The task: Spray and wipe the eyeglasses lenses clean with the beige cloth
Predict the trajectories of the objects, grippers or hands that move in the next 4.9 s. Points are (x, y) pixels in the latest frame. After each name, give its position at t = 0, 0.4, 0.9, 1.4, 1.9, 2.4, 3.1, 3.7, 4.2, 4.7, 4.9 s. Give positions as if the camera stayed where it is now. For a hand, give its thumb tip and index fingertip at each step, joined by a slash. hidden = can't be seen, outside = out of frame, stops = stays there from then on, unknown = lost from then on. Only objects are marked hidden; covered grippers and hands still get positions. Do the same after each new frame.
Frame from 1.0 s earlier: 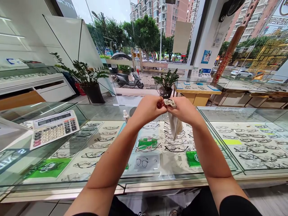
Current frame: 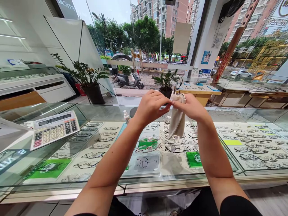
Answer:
thin-framed eyeglasses: (176, 91) (178, 91) (177, 93) (177, 93) (175, 92) (175, 87) (174, 89) (172, 92) (171, 97) (169, 98) (168, 99)
beige cleaning cloth: (177, 117) (181, 119) (180, 117) (179, 117) (178, 116) (172, 112) (167, 109) (166, 110) (164, 113) (159, 112) (156, 109)
left hand: (169, 104)/(171, 104) (171, 105)/(171, 107) (170, 107)/(171, 107) (172, 106)/(169, 103) (170, 106)/(164, 99) (170, 92)/(164, 99) (174, 97)/(170, 101) (172, 101)/(171, 98) (172, 94)/(169, 103) (167, 90)/(165, 101) (155, 82)/(157, 94)
right hand: (172, 104)/(176, 107) (174, 106)/(180, 108) (176, 107)/(178, 109) (176, 106)/(180, 106) (173, 106)/(174, 107) (170, 94)/(170, 97) (175, 86)/(171, 87) (171, 89)/(171, 90) (171, 90)/(171, 92) (171, 90)/(169, 91) (170, 92)/(170, 94)

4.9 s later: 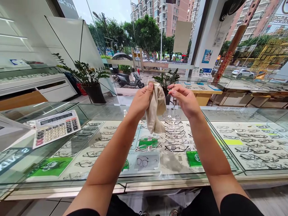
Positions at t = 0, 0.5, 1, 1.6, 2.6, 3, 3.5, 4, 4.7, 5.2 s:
thin-framed eyeglasses: (168, 98) (163, 103) (164, 104) (164, 104) (166, 106) (163, 109) (168, 113) (165, 114) (158, 119) (159, 80)
beige cleaning cloth: (156, 108) (147, 109) (150, 110) (152, 109) hidden (105, 145) (82, 157) stops
left hand: (155, 81)/(157, 94) (158, 85)/(159, 91) (166, 96)/(163, 90) (163, 92)/(160, 88) (152, 83)/(153, 96) (124, 108)/(120, 114) (131, 119)/(129, 120) (155, 120)/(154, 115) (160, 123)/(155, 112) (150, 86)/(129, 73)
right hand: (170, 91)/(169, 94) (161, 99)/(163, 102) (162, 99)/(166, 102) (162, 98)/(165, 102) (165, 101)/(166, 106) (166, 105)/(166, 109) (172, 112)/(172, 115) (165, 118)/(168, 119) (165, 119)/(166, 120) (192, 83)/(193, 88)

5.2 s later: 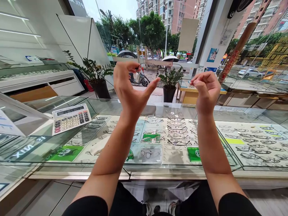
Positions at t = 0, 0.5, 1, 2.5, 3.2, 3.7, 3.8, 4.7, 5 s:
left hand: (157, 82)/(140, 70) (160, 84)/(145, 70) (162, 84)/(147, 72) (160, 83)/(146, 68) (160, 84)/(145, 67) (162, 83)/(147, 69) (162, 84)/(147, 70) (164, 86)/(148, 71) (162, 85)/(147, 71)
right hand: (195, 80)/(196, 85) (186, 85)/(188, 89) (185, 88)/(186, 91) (185, 89)/(183, 91) (183, 88)/(183, 91) (181, 90)/(183, 90) (182, 90)/(183, 90) (189, 82)/(188, 91) (190, 80)/(190, 90)

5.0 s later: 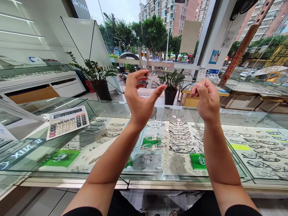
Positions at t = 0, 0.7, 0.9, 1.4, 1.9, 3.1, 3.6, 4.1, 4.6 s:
thin-framed eyeglasses: (169, 81) (170, 82) (169, 82) (170, 83) (170, 83) (174, 87) (154, 120) (155, 124) (156, 124)
left hand: (166, 88)/(149, 72) (168, 91)/(149, 74) (167, 90)/(149, 73) (168, 90)/(150, 72) (169, 87)/(153, 72) (169, 89)/(173, 100) (132, 102)/(132, 109) (153, 121)/(150, 123) (155, 125)/(155, 125)
right hand: (198, 83)/(196, 94) (194, 81)/(189, 83) (194, 81)/(188, 83) (195, 82)/(183, 85) (193, 83)/(182, 88) (171, 103)/(170, 99) (157, 122)/(157, 123) (156, 131)/(156, 133) (158, 125)/(157, 126)

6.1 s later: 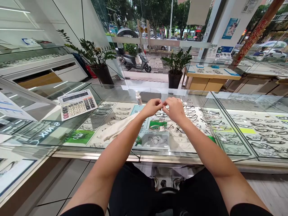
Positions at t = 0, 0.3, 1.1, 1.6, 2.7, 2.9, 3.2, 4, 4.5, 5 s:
thin-framed eyeglasses: (163, 107) (162, 108) (162, 107) (162, 107) (158, 110) (161, 108) (160, 106) (164, 106) (164, 101) (167, 95)
left hand: (163, 107)/(161, 107) (164, 106)/(159, 108) (164, 105)/(160, 103) (163, 105)/(158, 101) (161, 106)/(155, 106) (160, 105)/(161, 102) (153, 103)/(152, 100) (161, 108)/(161, 109) (160, 102)/(159, 103) (165, 96)/(163, 98)
right hand: (163, 105)/(163, 107) (163, 105)/(162, 106) (165, 105)/(164, 106) (164, 105)/(163, 106) (160, 107)/(159, 109) (163, 107)/(162, 107) (167, 107)/(168, 108) (168, 104)/(167, 106) (167, 104)/(170, 104) (163, 99)/(164, 102)

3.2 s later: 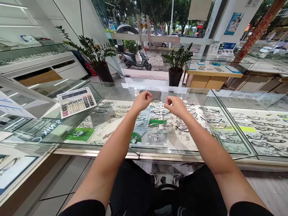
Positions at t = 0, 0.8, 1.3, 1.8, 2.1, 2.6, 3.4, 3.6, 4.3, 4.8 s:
thin-framed eyeglasses: (160, 104) (164, 104) (164, 99) (166, 92) (165, 95) (164, 98) (168, 97) (168, 95) (165, 94) (178, 61)
left hand: (152, 101)/(151, 98) (161, 106)/(161, 107) (160, 99)/(159, 101) (164, 94)/(162, 96) (164, 96)/(164, 96) (162, 99)/(162, 101) (151, 97)/(147, 101) (150, 98)/(145, 99) (166, 95)/(162, 97) (176, 62)/(170, 69)
right hand: (166, 105)/(167, 106) (167, 102)/(167, 104) (166, 102)/(170, 102) (162, 96)/(163, 100) (165, 95)/(165, 101) (165, 98)/(165, 104) (167, 93)/(166, 98) (167, 92)/(165, 97) (165, 95)/(165, 97) (205, 56)/(203, 60)

